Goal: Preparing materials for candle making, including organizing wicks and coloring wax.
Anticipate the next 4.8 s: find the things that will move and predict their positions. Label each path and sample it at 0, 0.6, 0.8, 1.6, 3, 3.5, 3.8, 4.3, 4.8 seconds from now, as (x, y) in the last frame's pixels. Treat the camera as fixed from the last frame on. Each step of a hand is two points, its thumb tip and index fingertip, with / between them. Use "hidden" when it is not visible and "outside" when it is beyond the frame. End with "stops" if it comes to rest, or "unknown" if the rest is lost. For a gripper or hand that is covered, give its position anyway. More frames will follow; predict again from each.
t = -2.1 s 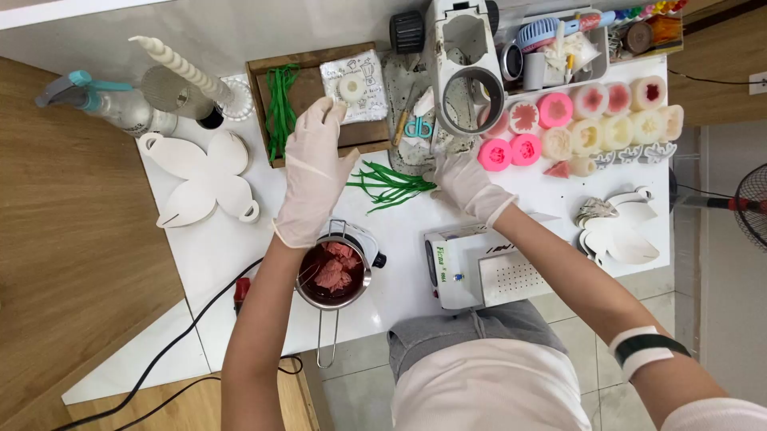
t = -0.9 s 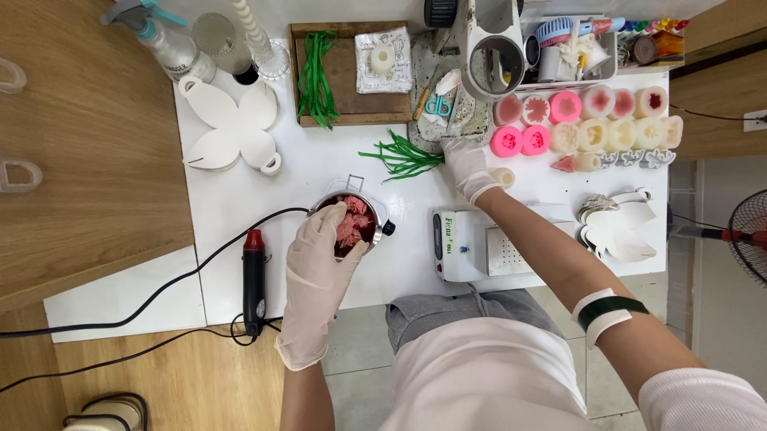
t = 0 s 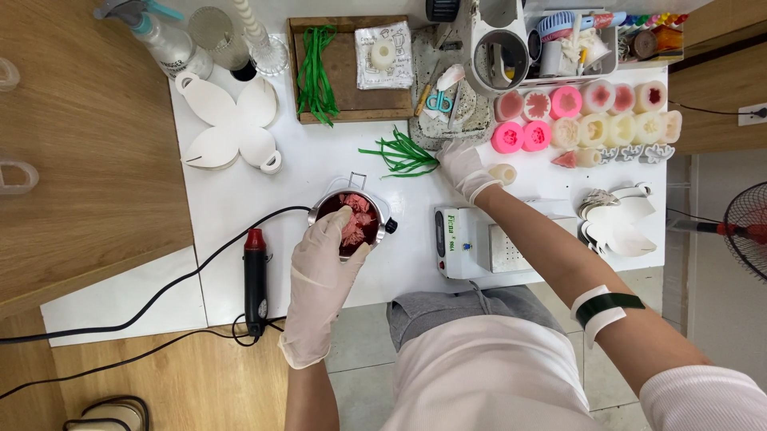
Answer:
bunch of green ribbons: (404, 154) (421, 143) (393, 121) (342, 93) (311, 83) stops
stack of white petal-shaped box cutouts: (617, 221) (617, 221) (617, 221) (617, 221) (617, 221) (602, 193) (618, 195) (717, 213) (619, 201)
left hand: (368, 247)/(347, 210) (399, 198)/(353, 127) (418, 135)/(402, 95) (353, 123)/(364, 137) (486, 234)/(455, 229) (603, 196)/(594, 153) (615, 175)/(612, 146) (685, 198)/(700, 191) (652, 259)/(568, 242)
right hand: (446, 161)/(449, 155) (436, 135)/(439, 129) (404, 103)/(412, 91) (338, 43)/(343, 41) (657, 173)/(657, 153) (603, 211)/(614, 198) (633, 202)/(640, 184) (764, 210)/(761, 204) (641, 239)/(651, 229)

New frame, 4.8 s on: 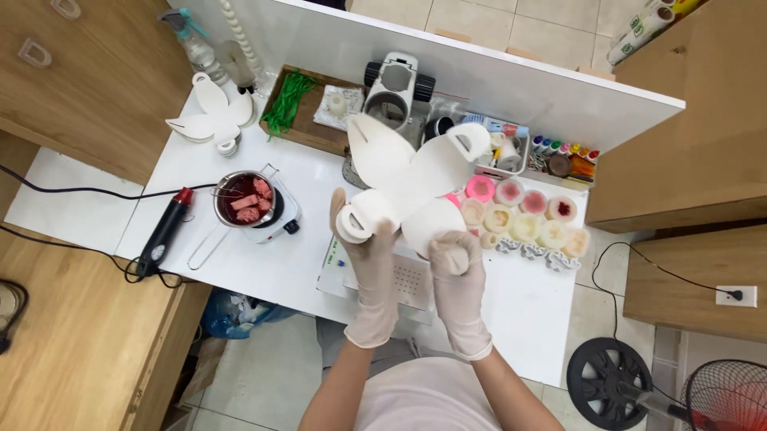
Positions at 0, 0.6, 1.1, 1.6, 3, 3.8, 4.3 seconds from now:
stack of white petal-shaped box cutouts: (407, 192) (264, 178) (225, 138) (270, 113) (144, 146) (216, 114) (219, 115)
left hand: (394, 223)/(340, 193) (187, 153)/(215, 158) (174, 132)/(208, 134) (231, 130)/(226, 139) (114, 183)/(125, 184) (197, 132)/(190, 120) (203, 131)/(191, 119)
right hand: (441, 248)/(450, 241) (324, 170)/(335, 150) (271, 141)/(286, 130) (298, 119)/(312, 119) (253, 135)/(287, 138) (289, 120)/(300, 120) (254, 123)/(264, 99)

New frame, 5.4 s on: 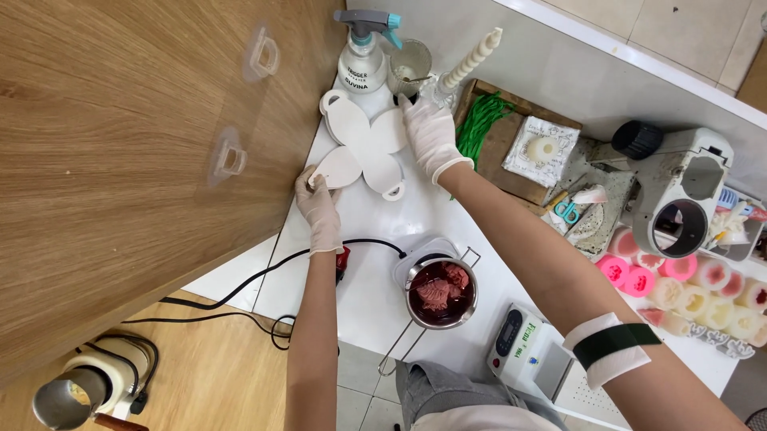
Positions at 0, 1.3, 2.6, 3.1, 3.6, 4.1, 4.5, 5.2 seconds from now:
stack of white petal-shaped box cutouts: (366, 146) (323, 338) stops
small metal stirring spoon: hidden hidden (438, 289) (431, 321) (448, 327) (437, 324) stops
left hand: (321, 176)/(314, 166) outside/(438, 427) unknown
right hand: (412, 113)/(405, 94) (524, 371)/(513, 343) (442, 301)/(438, 287) (441, 330)/(437, 321) (454, 327)/(446, 329) (446, 335)/(444, 319) (449, 324)/(442, 324) (443, 327)/(440, 313)

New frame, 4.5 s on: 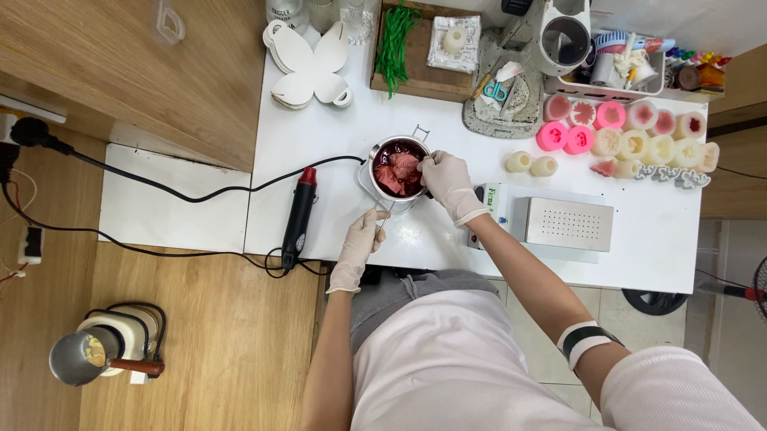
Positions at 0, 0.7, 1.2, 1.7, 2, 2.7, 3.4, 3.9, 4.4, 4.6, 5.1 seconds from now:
small metal stirring spoon: (419, 166) (414, 156) (415, 161) (410, 158) (414, 155) (408, 150) (416, 167) (398, 146) (413, 160) (414, 158) (391, 150)
right hand: (426, 159)/(422, 168) (419, 156)/(416, 152) (423, 158)/(418, 161) (418, 163)/(410, 151) (419, 158)/(416, 153) (411, 146)/(411, 148) (420, 158)/(419, 165) (402, 147)/(396, 141) (416, 157)/(416, 157) (420, 153)/(420, 156) (399, 152)/(389, 145)

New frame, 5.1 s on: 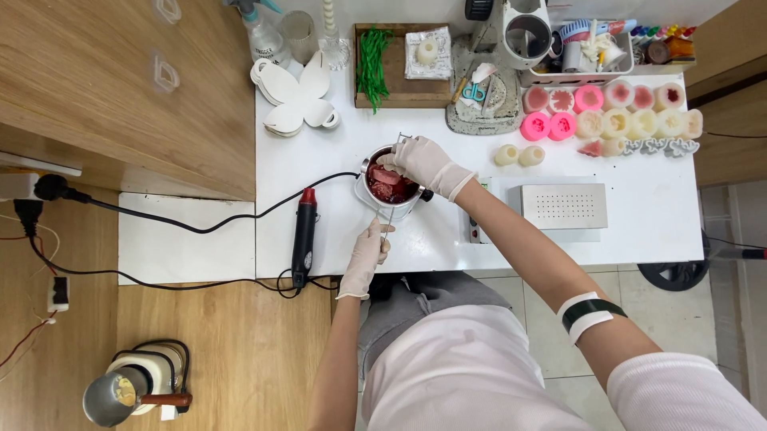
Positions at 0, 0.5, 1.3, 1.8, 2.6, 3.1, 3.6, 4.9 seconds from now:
small metal stirring spoon: (386, 164) (405, 168) (402, 161) (408, 158) (406, 158) (403, 157) (407, 164) (412, 176)
right hand: (393, 166)/(383, 160) (409, 162)/(413, 169) (406, 162)/(408, 163) (412, 153)/(415, 158) (407, 161)/(408, 159) (409, 156)/(411, 159) (411, 163)/(412, 164) (413, 169)/(417, 176)

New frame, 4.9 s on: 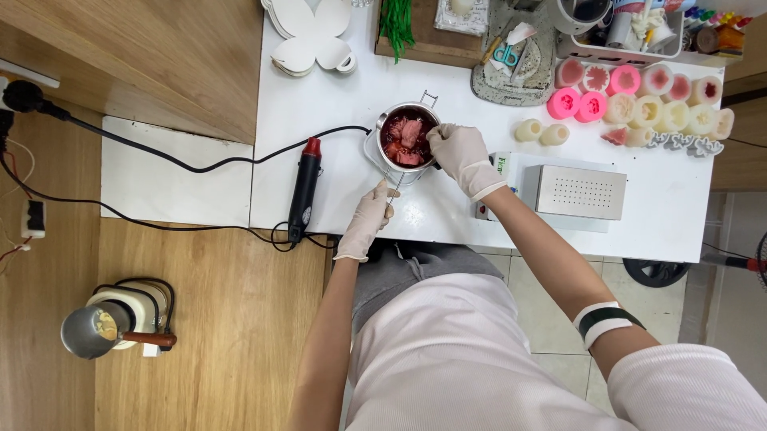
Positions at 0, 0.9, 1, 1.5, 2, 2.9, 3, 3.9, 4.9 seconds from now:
small metal stirring spoon: (427, 139) (413, 121) (413, 122) (423, 124) (414, 117) (411, 118) (408, 118) (403, 120) (412, 130)
right hand: (430, 131)/(432, 139) (422, 123)/(413, 112) (424, 126)/(413, 114) (425, 118)/(430, 130) (421, 115)/(414, 107) (426, 116)/(414, 113) (424, 117)/(411, 112) (420, 119)/(411, 113) (422, 132)/(409, 121)

